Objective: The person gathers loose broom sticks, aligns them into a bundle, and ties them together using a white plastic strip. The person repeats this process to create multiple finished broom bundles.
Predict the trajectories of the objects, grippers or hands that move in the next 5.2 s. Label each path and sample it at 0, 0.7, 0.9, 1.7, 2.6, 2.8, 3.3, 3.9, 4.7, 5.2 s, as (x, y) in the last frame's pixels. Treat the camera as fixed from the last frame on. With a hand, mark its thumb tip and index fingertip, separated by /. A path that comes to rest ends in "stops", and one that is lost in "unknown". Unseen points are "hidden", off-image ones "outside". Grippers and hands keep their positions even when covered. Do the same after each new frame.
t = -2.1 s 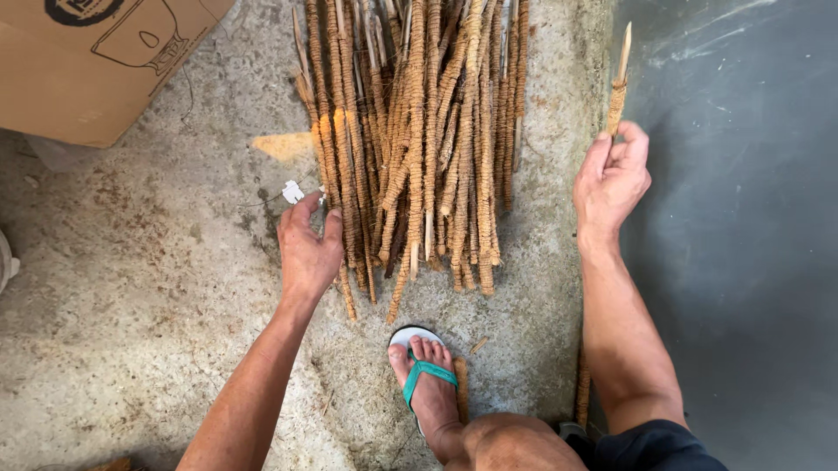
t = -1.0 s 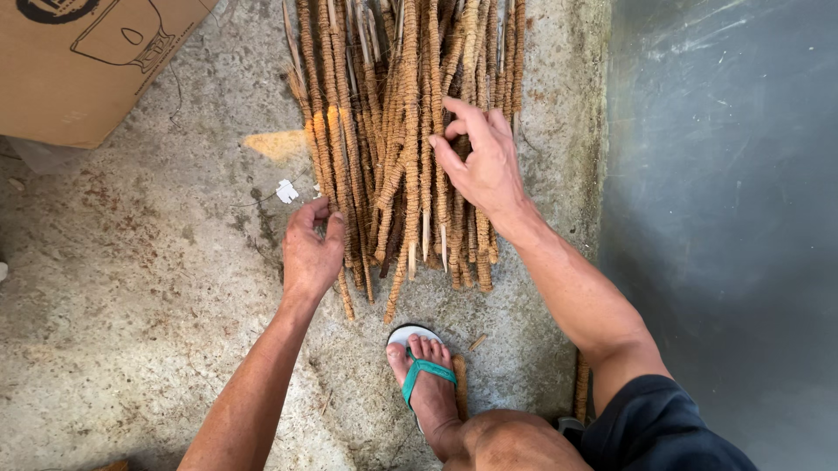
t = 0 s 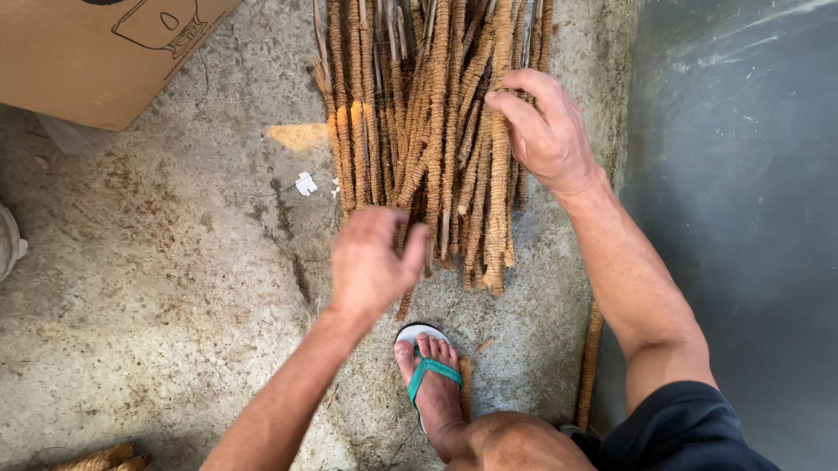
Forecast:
thin fiber-wrapped stick: (436, 128) (466, 114) (459, 111) (491, 122) (483, 131) (471, 130) hidden hidden hidden hidden
thin fiber-wrapped stick: (542, 69) (542, 69) (542, 69) (542, 69) (542, 69) (542, 69) (532, 87) (513, 144) (462, 147) (462, 147)
thin fiber-wrapped stick: hidden hidden hidden hidden hidden hidden hidden (513, 96) (527, 101) (560, 106)
left hand: (421, 228)/(403, 222) (441, 247)/(427, 244) (434, 251)/(424, 249) (429, 263)/(425, 255) (331, 226)/(328, 215) (336, 231)/(330, 218) (340, 232)/(338, 218) (353, 228)/(355, 220) (349, 233)/(351, 226) (346, 238)/(349, 227)
right hand: (508, 93)/(492, 93) (531, 104)/(511, 101) (542, 100)/(516, 89) (501, 144)/(481, 119) (506, 78)/(470, 108) (505, 101)/(460, 105) (523, 108)/(537, 90) (536, 94)/(527, 95) (519, 131)/(531, 115) (547, 112)/(552, 96)

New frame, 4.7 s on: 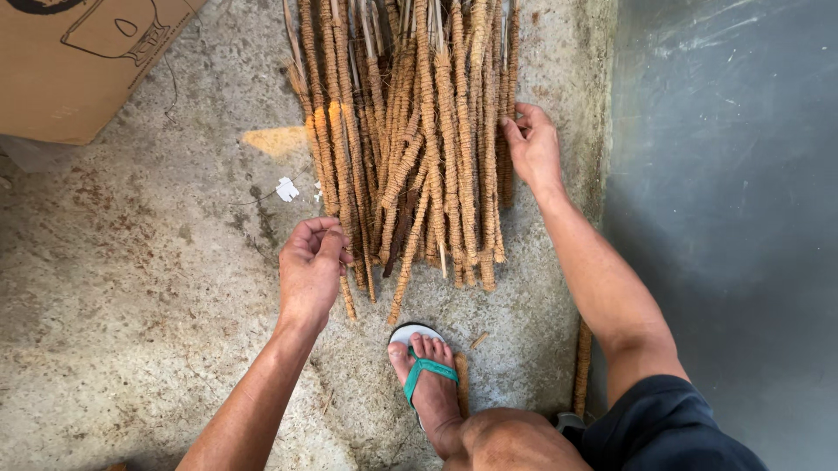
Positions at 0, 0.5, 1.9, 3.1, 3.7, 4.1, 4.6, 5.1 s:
thin fiber-wrapped stick: (511, 92) (543, 93) (419, 129) (419, 129) (419, 129) (419, 129) (419, 129) hidden
thin fiber-wrapped stick: hidden (504, 126) (521, 123) (531, 147) (549, 60) (457, 126) (457, 126) hidden
left hand: (337, 232)/(339, 224) (334, 237)/(337, 226) (341, 240)/(342, 231) (335, 240)/(337, 234) (331, 241)/(334, 233) (323, 241)/(322, 232) (357, 156)/(305, 156) (426, 137)/(353, 146)
right hand: (504, 122)/(516, 106) (531, 101)/(535, 84) (504, 122)/(511, 114) (516, 155)/(508, 133) (530, 98)/(545, 61) (485, 75)/(493, 51) (498, 108)/(497, 117) (460, 126)/(466, 134)

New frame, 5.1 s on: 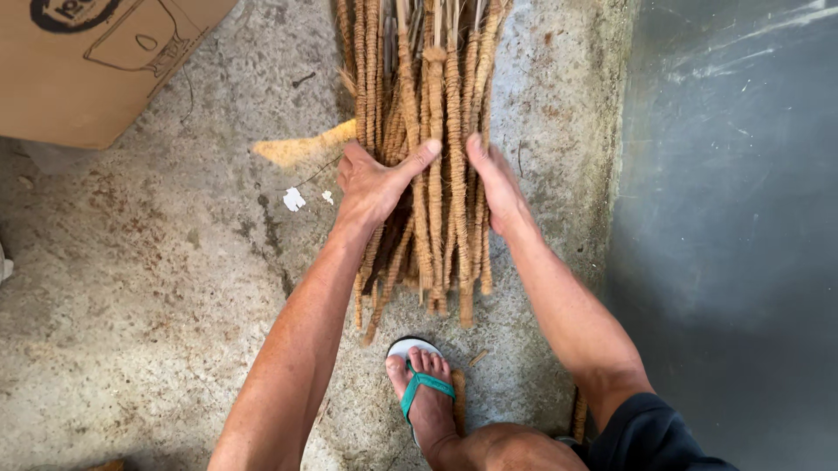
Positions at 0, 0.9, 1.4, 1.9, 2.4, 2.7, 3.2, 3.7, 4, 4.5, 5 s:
bundle of thin fiber-wrapped sticks: (424, 157) (364, 212) (327, 249) (285, 264) (195, 315) (166, 314) (156, 309) (172, 313) (157, 321) (171, 290) (187, 267)
left hand: (435, 149)/(364, 151) (364, 240)/(297, 183) (330, 285)/(263, 203) (292, 292)/(244, 218) (203, 351)/(141, 261) (177, 331)/(104, 250) (178, 344)/(106, 251) (208, 339)/(102, 256) (198, 350)/(80, 267) (188, 343)/(47, 282) (131, 338)/(14, 286)
right hand: (472, 139)/(479, 143) (406, 243)/(418, 201) (373, 285)/(380, 233) (347, 278)/(333, 244) (273, 328)/(265, 279) (224, 317)/(260, 256) (186, 337)/(277, 263) (218, 329)/(268, 258) (185, 339)/(253, 258) (240, 317)/(264, 258) (386, 259)/(382, 243)

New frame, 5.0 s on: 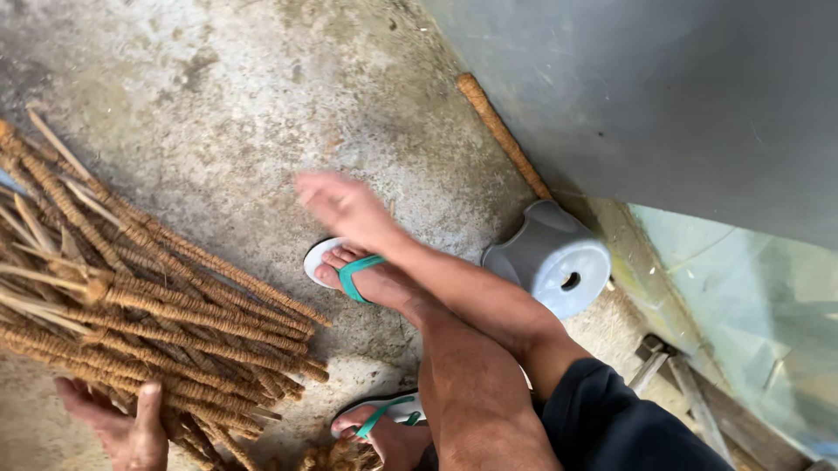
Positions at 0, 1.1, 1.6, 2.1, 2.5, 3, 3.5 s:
thick fiber-wrapped pole: (507, 141) (507, 141) (360, 127) (159, 305) (11, 312) outside outside
left hand: (160, 381)/(59, 390) (65, 382)/(42, 384) (53, 459)/(20, 470) outside outside outside outside
right hand: (308, 203)/(298, 190) (452, 110)/(441, 55) (227, 63)/(158, 17) outside outside outside outside

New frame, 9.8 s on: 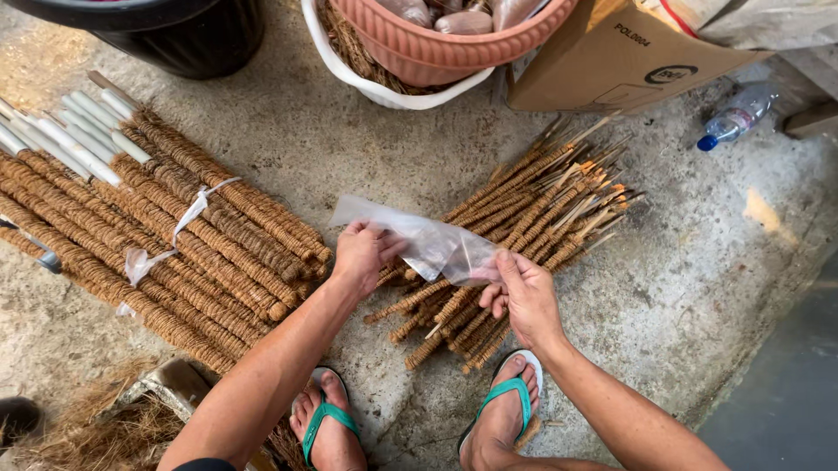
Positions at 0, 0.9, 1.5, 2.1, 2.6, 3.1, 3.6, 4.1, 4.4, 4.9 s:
clear plastic strip: (445, 251) (461, 242) (447, 284) (428, 275) (378, 217) (339, 172) (299, 258) (266, 253) (290, 230) (341, 209)
clear plastic strip: (399, 229) (400, 213) (368, 174) (368, 174) (368, 174) (368, 174) (368, 174) (368, 174) (368, 174) (343, 161)
left hand: (381, 225)/(383, 222) (388, 226)/(389, 222) (423, 247)/(439, 262) (445, 263)/(459, 257) (354, 165)/(374, 188) (254, 93)/(282, 108) (154, 132)/(158, 125) (63, 116)/(111, 129) (176, 127)/(207, 157) (324, 193)/(296, 150)
right hand: (504, 253)/(484, 263) (491, 267)/(477, 268) (470, 321)/(464, 319) (440, 332)/(432, 304) (393, 253)/(388, 277) (361, 210)/(364, 236) (389, 365)/(410, 394) (365, 325)/(375, 358) (384, 190)/(398, 194) (394, 196)/(402, 192)

